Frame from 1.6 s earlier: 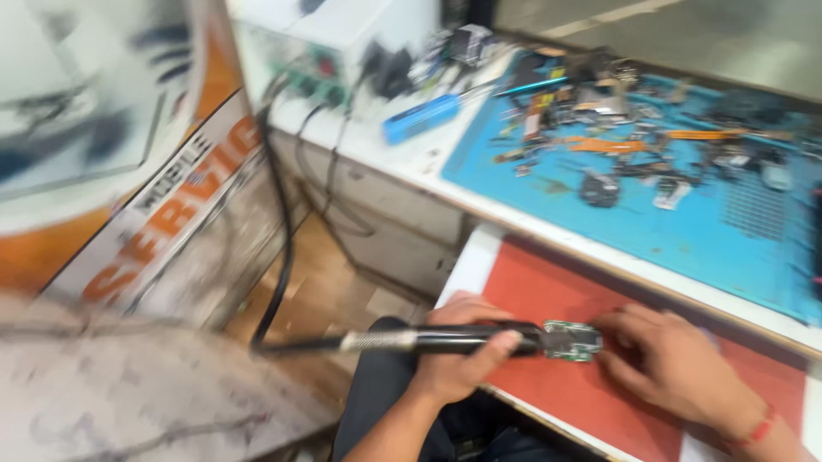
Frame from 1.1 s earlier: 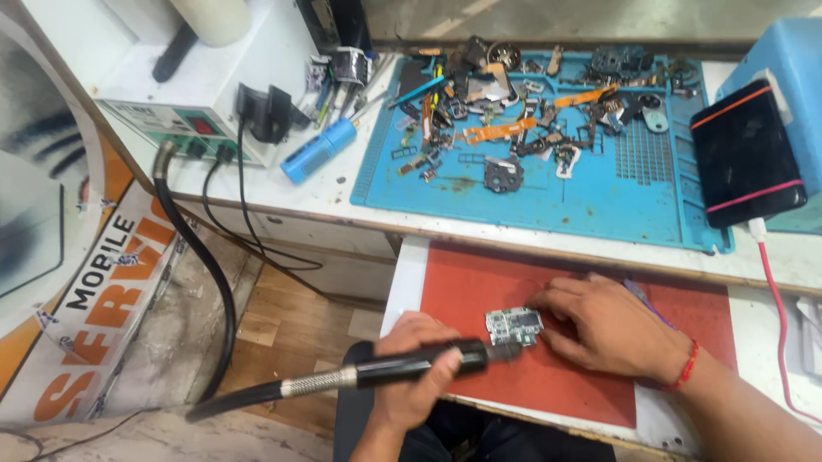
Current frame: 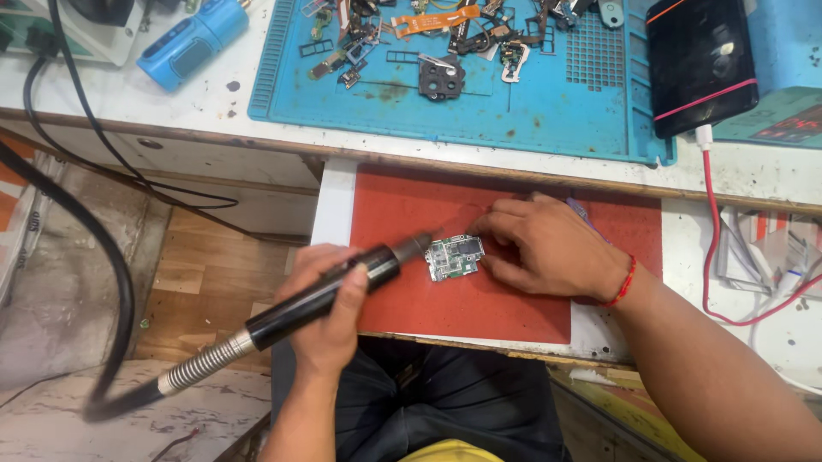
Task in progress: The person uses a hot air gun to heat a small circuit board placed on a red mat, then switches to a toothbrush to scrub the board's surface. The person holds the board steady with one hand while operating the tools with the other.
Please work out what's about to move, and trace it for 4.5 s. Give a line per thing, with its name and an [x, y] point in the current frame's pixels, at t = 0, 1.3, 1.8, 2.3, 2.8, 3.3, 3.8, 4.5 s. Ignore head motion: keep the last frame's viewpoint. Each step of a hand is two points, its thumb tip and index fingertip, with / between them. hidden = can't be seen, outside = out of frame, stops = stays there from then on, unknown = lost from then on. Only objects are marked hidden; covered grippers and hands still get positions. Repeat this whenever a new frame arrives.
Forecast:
left hand: [368, 279]/[362, 260] [369, 268]/[362, 252] [376, 276]/[368, 256] [369, 277]/[362, 257] [370, 281]/[364, 259] [381, 287]/[371, 262] [376, 288]/[366, 265] [384, 289]/[369, 263]
right hand: [491, 261]/[477, 237] [489, 259]/[479, 232] [488, 262]/[471, 235] [500, 249]/[486, 220] [489, 261]/[475, 237] [482, 270]/[468, 244] [486, 264]/[472, 238] [492, 256]/[479, 231]

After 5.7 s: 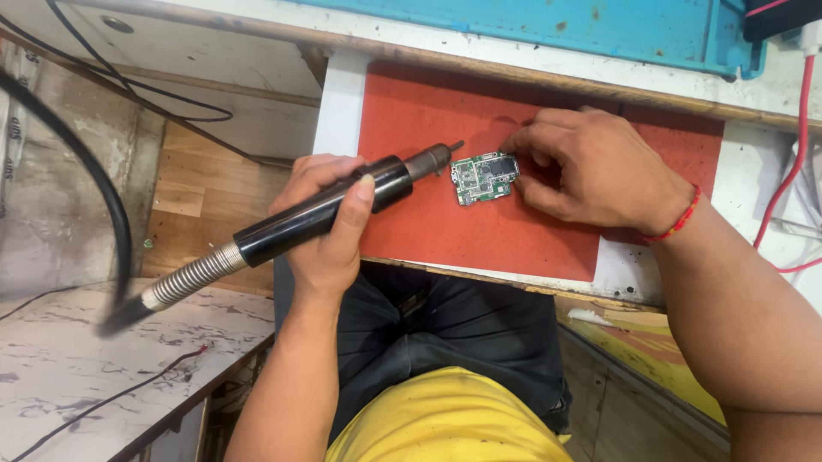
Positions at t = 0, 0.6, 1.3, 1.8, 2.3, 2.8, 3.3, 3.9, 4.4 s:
black hot air gun handpiece: [325, 212] [348, 224] [338, 214] [335, 212] [327, 215] [325, 211] [330, 209] [338, 213] [313, 211]
left hand: [377, 195]/[371, 175] [400, 208]/[388, 184] [393, 200]/[382, 179] [386, 199]/[382, 172] [376, 199]/[376, 175] [374, 195]/[369, 174] [377, 192]/[365, 171] [387, 201]/[379, 174] [359, 191]/[358, 173]
right hand: [523, 182]/[513, 156] [510, 201]/[503, 144] [500, 203]/[479, 145] [497, 203]/[476, 138] [496, 205]/[477, 138] [498, 203]/[479, 140] [496, 200]/[477, 145] [509, 201]/[480, 149] [497, 196]/[485, 139]

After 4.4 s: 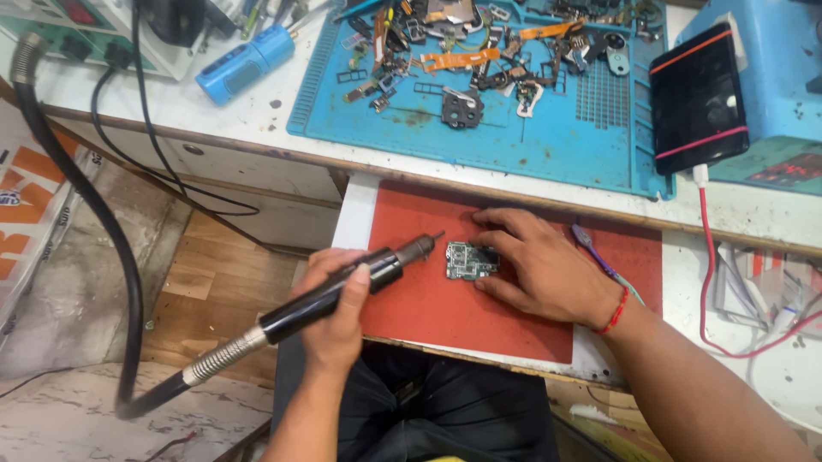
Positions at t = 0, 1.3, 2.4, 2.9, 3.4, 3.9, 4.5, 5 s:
black hot air gun handpiece: [331, 295] [343, 291] [348, 298] [340, 298] [340, 295] [350, 295] [369, 313] [368, 321]
small green circuit board: [471, 261] [466, 266] [462, 276] stops
left hand: [370, 279]/[370, 265] [386, 275]/[372, 256] [394, 285]/[380, 266] [385, 289]/[381, 270] [385, 283]/[381, 268] [396, 287]/[389, 269] [408, 296]/[395, 273] [406, 301]/[394, 276]

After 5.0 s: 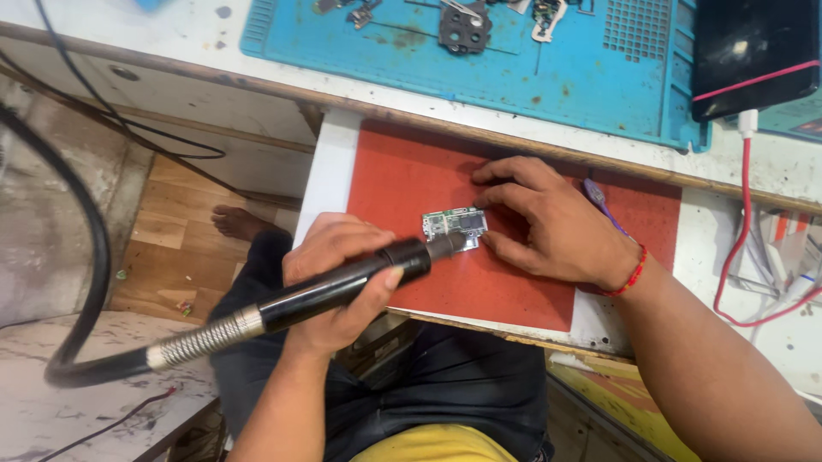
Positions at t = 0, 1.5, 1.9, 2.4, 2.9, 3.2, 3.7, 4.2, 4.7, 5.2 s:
black hot air gun handpiece: [344, 285] [318, 266] [330, 278] [328, 279] [326, 280] [324, 273] [327, 264] [321, 252] [322, 260] [321, 265]
small green circuit board: [455, 228] [474, 224] [473, 222] [472, 226] [476, 227] [475, 226] stops
left hand: [389, 263]/[376, 233] [366, 244]/[361, 219] [374, 259]/[373, 235] [376, 251]/[363, 227] [374, 253]/[364, 232] [373, 250]/[366, 226] [374, 248]/[367, 224] [367, 236]/[360, 216] [373, 245]/[368, 223] [368, 247]/[365, 227]

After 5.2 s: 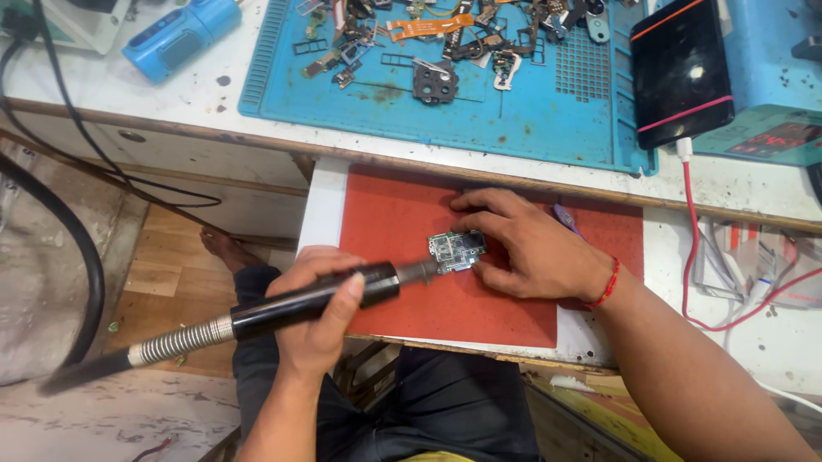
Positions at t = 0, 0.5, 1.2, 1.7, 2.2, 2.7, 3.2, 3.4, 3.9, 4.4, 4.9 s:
black hot air gun handpiece: [316, 302] [319, 301] [329, 309] [323, 308] [322, 305] [319, 305] [324, 307] [310, 302] [307, 300] [297, 308] [304, 312]
left hand: [359, 281]/[356, 264] [357, 274]/[350, 257] [371, 294]/[363, 269] [370, 292]/[361, 268] [372, 289]/[364, 267] [370, 290]/[364, 268] [372, 294]/[363, 270] [359, 285]/[352, 265] [358, 282]/[353, 265] [347, 278]/[339, 262] [354, 288]/[351, 274]
right hand: [485, 267]/[459, 228] [480, 266]/[458, 225] [481, 269]/[459, 230] [481, 270]/[456, 232] [483, 271]/[459, 232] [474, 284]/[456, 239] stops

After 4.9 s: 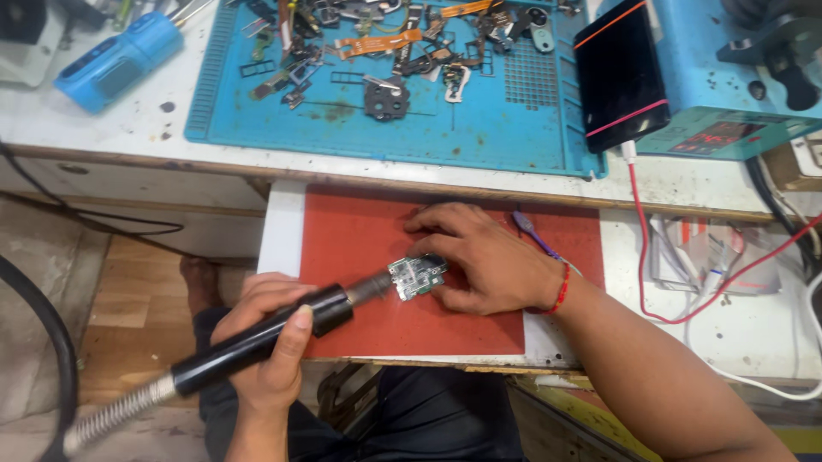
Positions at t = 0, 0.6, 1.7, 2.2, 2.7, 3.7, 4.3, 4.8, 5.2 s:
black hot air gun handpiece: [262, 341] [279, 344] [271, 337] [281, 336] [262, 341] [251, 333] [279, 346] [266, 343] [262, 336]

